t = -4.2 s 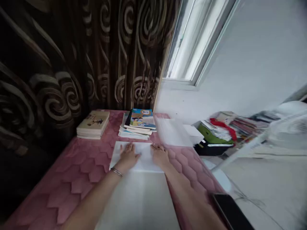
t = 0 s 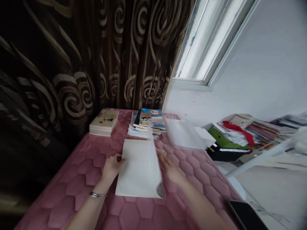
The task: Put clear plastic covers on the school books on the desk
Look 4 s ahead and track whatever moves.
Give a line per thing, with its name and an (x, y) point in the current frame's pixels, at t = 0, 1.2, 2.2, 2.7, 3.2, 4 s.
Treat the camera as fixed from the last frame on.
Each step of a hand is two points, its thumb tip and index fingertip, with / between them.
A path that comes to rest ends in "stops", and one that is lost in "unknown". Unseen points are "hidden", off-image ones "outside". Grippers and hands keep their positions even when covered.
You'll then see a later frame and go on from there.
green and cream book with clear cover: (140, 167) (139, 167) (139, 162) (138, 162) (128, 162) (147, 174)
left hand: (122, 159)/(123, 158) (120, 162)/(123, 161) (122, 161)/(120, 161) (124, 158)/(121, 162) (124, 149)/(125, 153) (163, 172)/(158, 166)

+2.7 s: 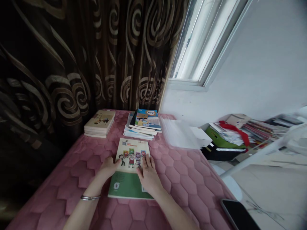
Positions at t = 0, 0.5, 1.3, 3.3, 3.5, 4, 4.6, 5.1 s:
green and cream book with clear cover: (133, 164) (122, 164) (141, 175) (147, 172) (146, 172) (142, 165) (141, 166) (139, 165)
left hand: (119, 159)/(116, 163) (118, 151)/(119, 154) (157, 173)/(153, 167) (135, 173)/(137, 161) (158, 183)/(157, 166) (141, 155)/(142, 145) (144, 155)/(142, 144) (130, 157)/(130, 148)
right hand: (136, 168)/(142, 157) (132, 169)/(134, 158) (152, 157)/(148, 158) unknown

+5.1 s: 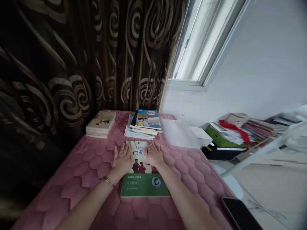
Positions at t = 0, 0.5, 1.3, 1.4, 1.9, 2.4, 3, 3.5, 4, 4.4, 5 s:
green and cream book with clear cover: (141, 165) (142, 164) (142, 159) stops
left hand: (131, 157)/(132, 148) (139, 173)/(141, 161) (134, 188)/(135, 166) (133, 188)/(135, 166) (131, 188)/(134, 166) (137, 189)/(139, 187) (131, 186)/(131, 188) (125, 186)/(127, 186) (138, 190)/(139, 186) (133, 187)/(135, 188) (126, 190)/(128, 185)
right hand: (144, 147)/(148, 142) (142, 177)/(142, 163) (154, 174)/(155, 162) (154, 174)/(155, 162) (156, 175)/(155, 164) (140, 193)/(141, 187) (147, 186)/(146, 189) (165, 187)/(163, 190) (150, 191)/(150, 188) (143, 187)/(145, 188) (166, 188)/(162, 188)

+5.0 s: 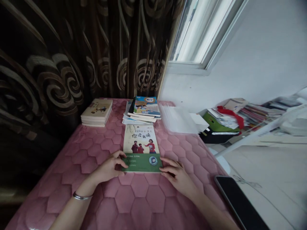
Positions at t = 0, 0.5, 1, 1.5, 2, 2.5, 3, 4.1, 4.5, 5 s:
green and cream book with clear cover: (141, 146) (141, 146) (132, 150) (139, 141) (138, 140) (142, 139) stops
left hand: (125, 175)/(127, 170) (126, 154)/(125, 149) (117, 138)/(115, 141) (126, 125)/(123, 122) (115, 145)/(116, 142) (118, 148)/(118, 145) (117, 147)/(119, 144) (123, 151)/(126, 145) (118, 152)/(124, 148) (129, 152)/(131, 148)
right hand: (163, 171)/(159, 171) (156, 153)/(156, 156) unknown

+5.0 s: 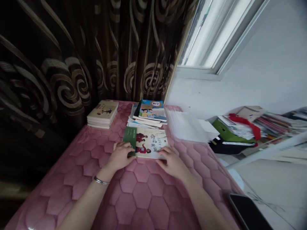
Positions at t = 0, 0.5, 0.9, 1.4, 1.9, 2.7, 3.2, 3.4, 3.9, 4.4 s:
green and cream book with clear cover: (145, 142) (146, 142) (145, 142) (145, 141) (146, 143) (142, 157) (146, 151) stops
left hand: (133, 156)/(135, 152) (137, 156)/(138, 154) (125, 155)/(132, 154) (129, 155)/(132, 155) (133, 155)/(136, 152) (125, 147)/(129, 145) (131, 149)/(134, 141) (131, 149)/(133, 141) (132, 151)/(134, 143) (138, 165)/(143, 171)
right hand: (158, 159)/(157, 156) (147, 157)/(148, 153) (167, 159)/(162, 156) (167, 155)/(159, 147) (157, 131)/(158, 130) (158, 156)/(162, 165) (158, 145)/(161, 151) unknown

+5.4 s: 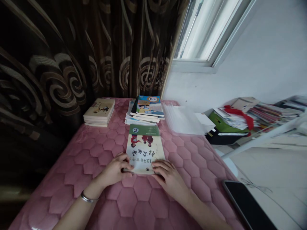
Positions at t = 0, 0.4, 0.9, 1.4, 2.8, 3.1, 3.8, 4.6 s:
green and cream book with clear cover: (145, 146) (145, 146) (145, 146) (145, 147) (142, 152) (143, 140) (143, 137) (141, 138)
left hand: (132, 175)/(133, 172) (127, 174)/(130, 172) (138, 175)/(136, 172) (128, 175)/(132, 171) (124, 139)/(128, 138) (129, 127)/(135, 125) (118, 143)/(118, 137) (136, 155)/(142, 153)
right hand: (155, 173)/(153, 173) (165, 174)/(160, 173) (142, 176)/(142, 174) (163, 173)/(161, 175) (161, 135)/(159, 137) (164, 132)/(162, 135) (164, 134)/(163, 134) (159, 146)/(155, 145)

